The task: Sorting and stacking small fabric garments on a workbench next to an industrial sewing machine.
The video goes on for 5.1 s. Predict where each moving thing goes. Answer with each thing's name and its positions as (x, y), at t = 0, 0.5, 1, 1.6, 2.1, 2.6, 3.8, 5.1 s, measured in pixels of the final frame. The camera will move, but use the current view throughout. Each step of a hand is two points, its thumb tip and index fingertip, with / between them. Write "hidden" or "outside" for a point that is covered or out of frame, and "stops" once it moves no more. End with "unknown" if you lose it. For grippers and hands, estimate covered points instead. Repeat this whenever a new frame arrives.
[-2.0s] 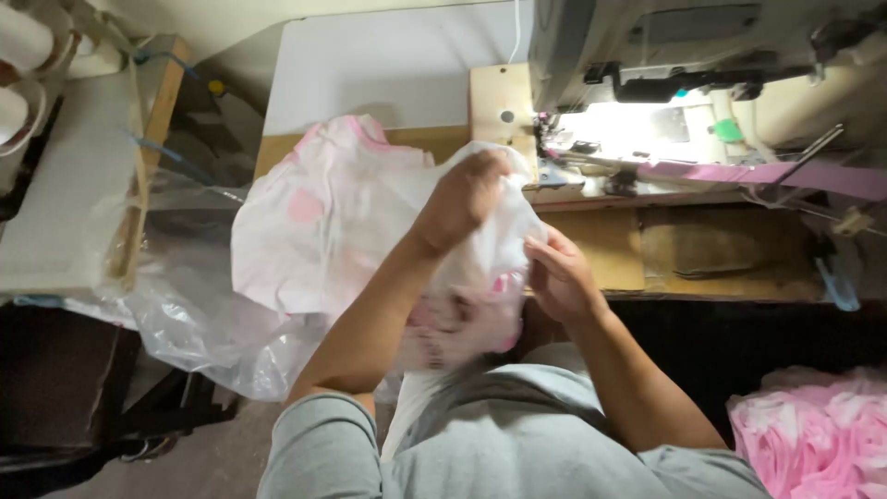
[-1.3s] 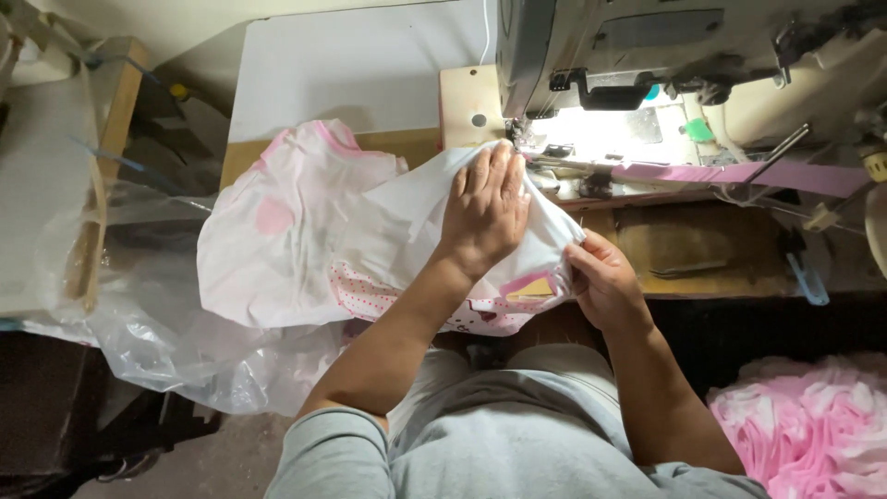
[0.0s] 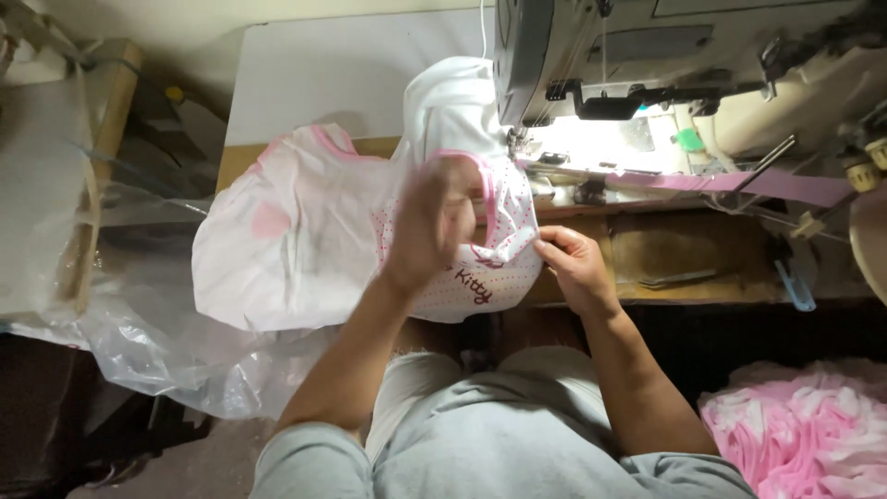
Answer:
white and pink Hello Kitty top: (464, 201) (452, 195) (441, 150) (385, 151) stops
white and pink Hello Kitty top: (288, 233) (288, 233) (288, 233) (285, 235) (264, 235) (449, 264) (465, 214) (464, 220)
left hand: (465, 195)/(472, 158) (443, 268)/(480, 239) (419, 135)/(438, 114) (343, 281)/(350, 285) (255, 306)/(252, 300) (489, 213)/(503, 179) (436, 158)/(421, 136) (457, 289)/(479, 269)
right hand: (529, 242)/(524, 234) (538, 241)/(540, 216) (523, 198)/(527, 176) (406, 205)/(395, 189) (362, 243)/(335, 219) (540, 265)/(531, 255) (531, 273)/(527, 277) (547, 268)/(556, 273)

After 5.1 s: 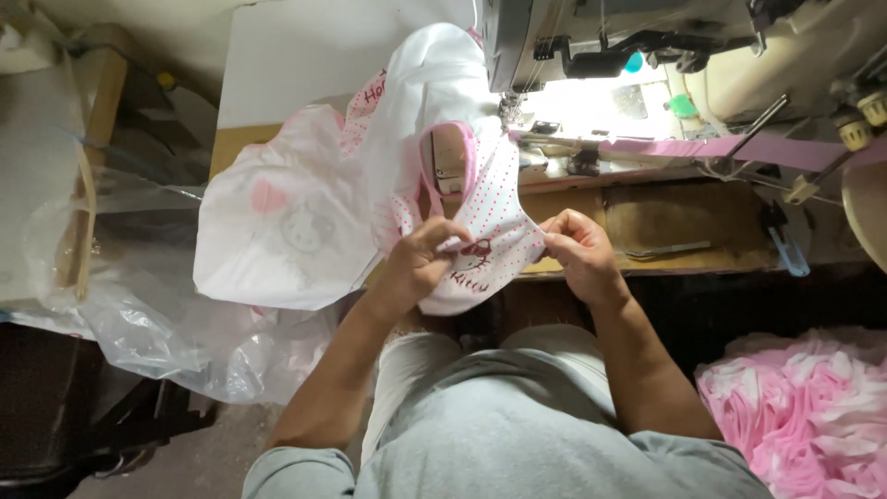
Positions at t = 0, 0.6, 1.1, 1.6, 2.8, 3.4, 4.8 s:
white and pink Hello Kitty top: (457, 187) (433, 142) (401, 87) (386, 86) stops
white and pink Hello Kitty top: (284, 219) (284, 219) (284, 219) (278, 208) (444, 237) (453, 220) (450, 143)
left hand: (453, 260)/(474, 238) (429, 168)/(460, 159) (388, 113)/(404, 64) (344, 268)/(349, 265) (495, 177)/(502, 144) (488, 194)/(489, 167) (434, 175)/(469, 156)
right hand: (542, 237)/(551, 242) (539, 197)/(527, 172) (451, 181)/(438, 167) (373, 225)/(371, 217) (535, 236)/(530, 240) (552, 225)/(546, 226) (528, 184)/(516, 168)

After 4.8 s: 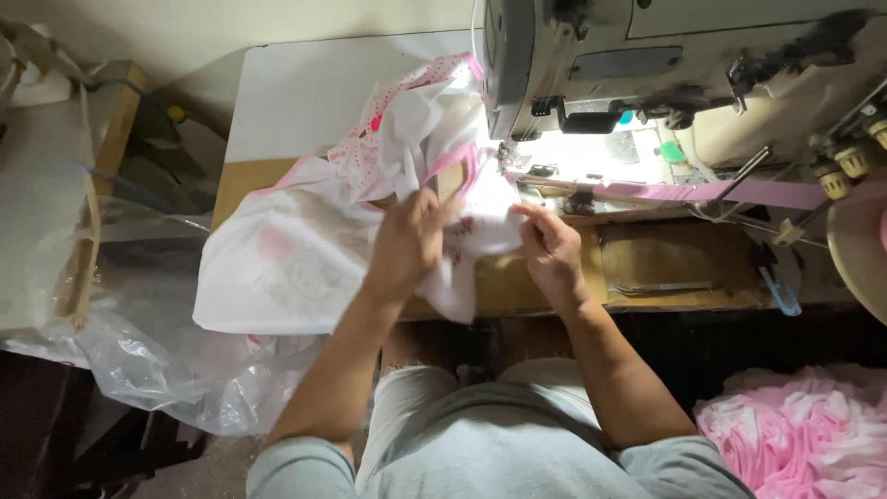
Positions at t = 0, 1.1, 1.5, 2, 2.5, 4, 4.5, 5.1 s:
white and pink Hello Kitty top: (450, 187) (395, 132) (395, 132) (395, 132) (395, 132) (395, 132) (395, 132) hidden
white and pink Hello Kitty top: (284, 261) (286, 251) (268, 269) (370, 278) (453, 269) (455, 218) (448, 200) (435, 151)
left hand: (435, 216)/(469, 199) (354, 314)/(356, 309) (330, 332)/(323, 335) (405, 179)/(414, 156) (497, 228)/(500, 188) (456, 237)/(461, 209) (437, 213)/(460, 205) (403, 220)/(422, 209)
right hand: (525, 225)/(513, 210) (408, 222)/(409, 218) (393, 240)/(388, 219) (487, 282)/(473, 262) (516, 223)/(519, 185) (521, 274)/(517, 266) (525, 226)/(518, 204) (608, 335)/(602, 309)

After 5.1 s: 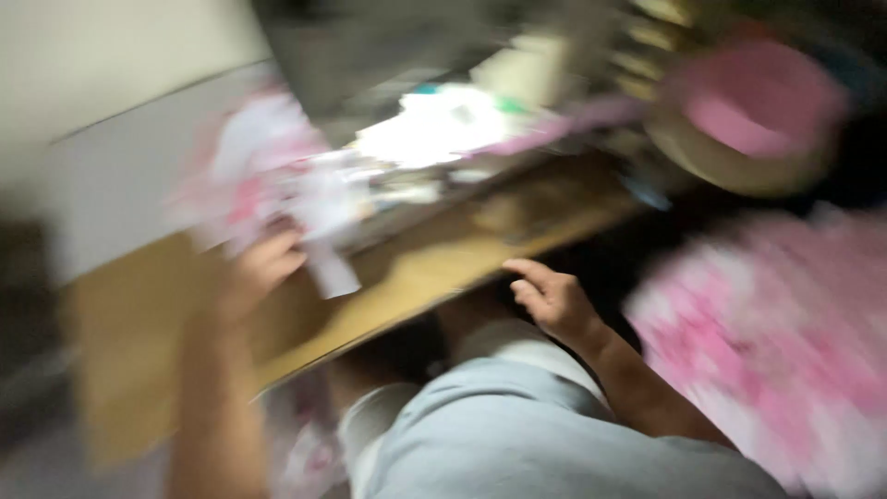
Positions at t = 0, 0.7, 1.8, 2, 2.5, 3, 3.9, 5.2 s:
white and pink Hello Kitty top: (284, 180) (257, 148) stops
stack of white and pink tops: hidden (875, 295) outside (755, 373) (516, 234) (163, 381) (129, 347) (129, 347)
white and pink Hello Kitty top: hidden hidden hidden hidden hidden hidden (57, 343) (353, 282)
left hand: (290, 259)/(305, 241) (249, 235)/(244, 214) (260, 246)/(236, 239) (476, 338)/(487, 313) (434, 399)/(410, 337) (181, 449)/(175, 413) (240, 338)/(245, 334) (374, 213)/(352, 177)
right hand: (518, 286)/(504, 265) (856, 325)/outside (817, 220)/(809, 215) (682, 191)/(673, 181) (508, 287)/(497, 273) (264, 346)/(235, 325) (287, 275)/(272, 274) (452, 235)/(446, 240)

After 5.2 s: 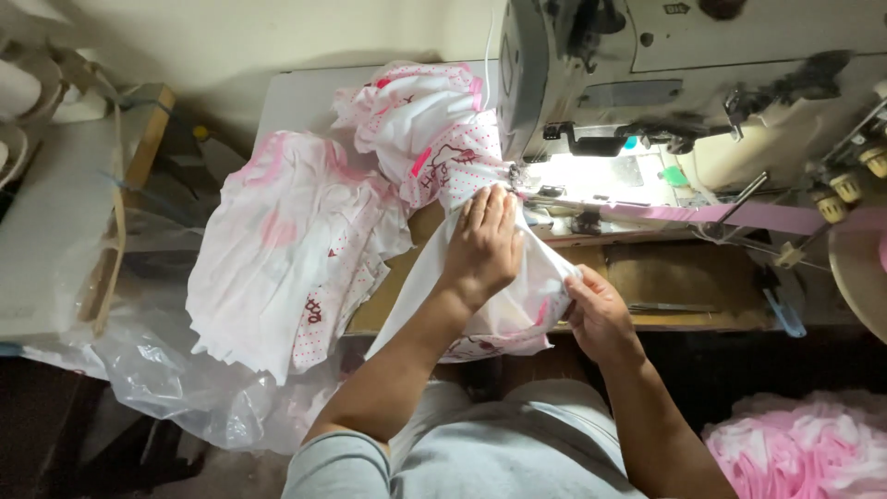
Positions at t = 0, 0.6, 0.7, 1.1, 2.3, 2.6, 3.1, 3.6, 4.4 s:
white and pink Hello Kitty top: (485, 284) (487, 280) (493, 274) (475, 238) (422, 171) (416, 149) (418, 137) stops
white and pink Hello Kitty top: (284, 243) (284, 243) (284, 243) (284, 243) (284, 243) (277, 242) (259, 240) (400, 272) (482, 280)
left hand: (517, 233)/(513, 197) (452, 278)/(450, 267) (454, 231)/(437, 210) (456, 153)/(439, 140) (438, 195)/(445, 166) (302, 273)/(300, 270) (306, 316)/(302, 315) (456, 218)/(474, 201) (515, 217)/(509, 191)
right hand: (570, 280)/(563, 282) (563, 303)/(563, 308) (551, 311)/(548, 316) (529, 283)/(527, 290) (470, 237)/(467, 225) (428, 179)/(438, 178) (350, 221)/(338, 198) (487, 299)/(482, 259) (564, 277)/(559, 277)

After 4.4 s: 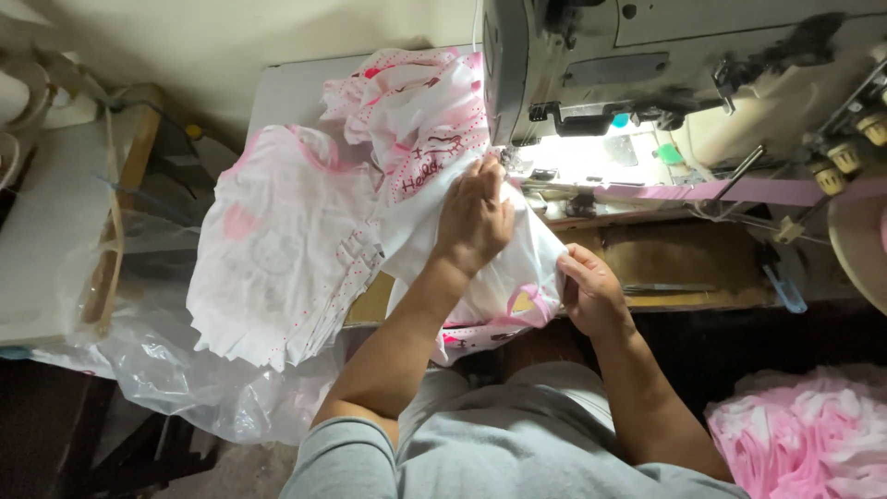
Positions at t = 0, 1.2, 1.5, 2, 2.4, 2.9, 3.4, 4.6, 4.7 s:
white and pink Hello Kitty top: (478, 263) (462, 224) (455, 218) (444, 159) (420, 139) (427, 147) stops
white and pink Hello Kitty top: (274, 243) (274, 243) (274, 243) (274, 243) (274, 243) (258, 239) (315, 305) (478, 285) (481, 277)
left hand: (511, 200)/(504, 173) (471, 293)/(501, 250) (442, 275)/(473, 247) (430, 151)/(446, 138) (331, 299)/(326, 281) (298, 300)/(301, 308) (349, 208)/(333, 214) (496, 180)/(485, 157) (469, 202)/(482, 186)
right hand: (562, 258)/(557, 259) (540, 288)/(538, 250) (536, 264)/(532, 232) (512, 217)/(512, 195) (423, 169)/(427, 171) (344, 250)/(334, 224) (477, 257)/(466, 250) (554, 254)/(555, 264) (548, 260)/(552, 272)

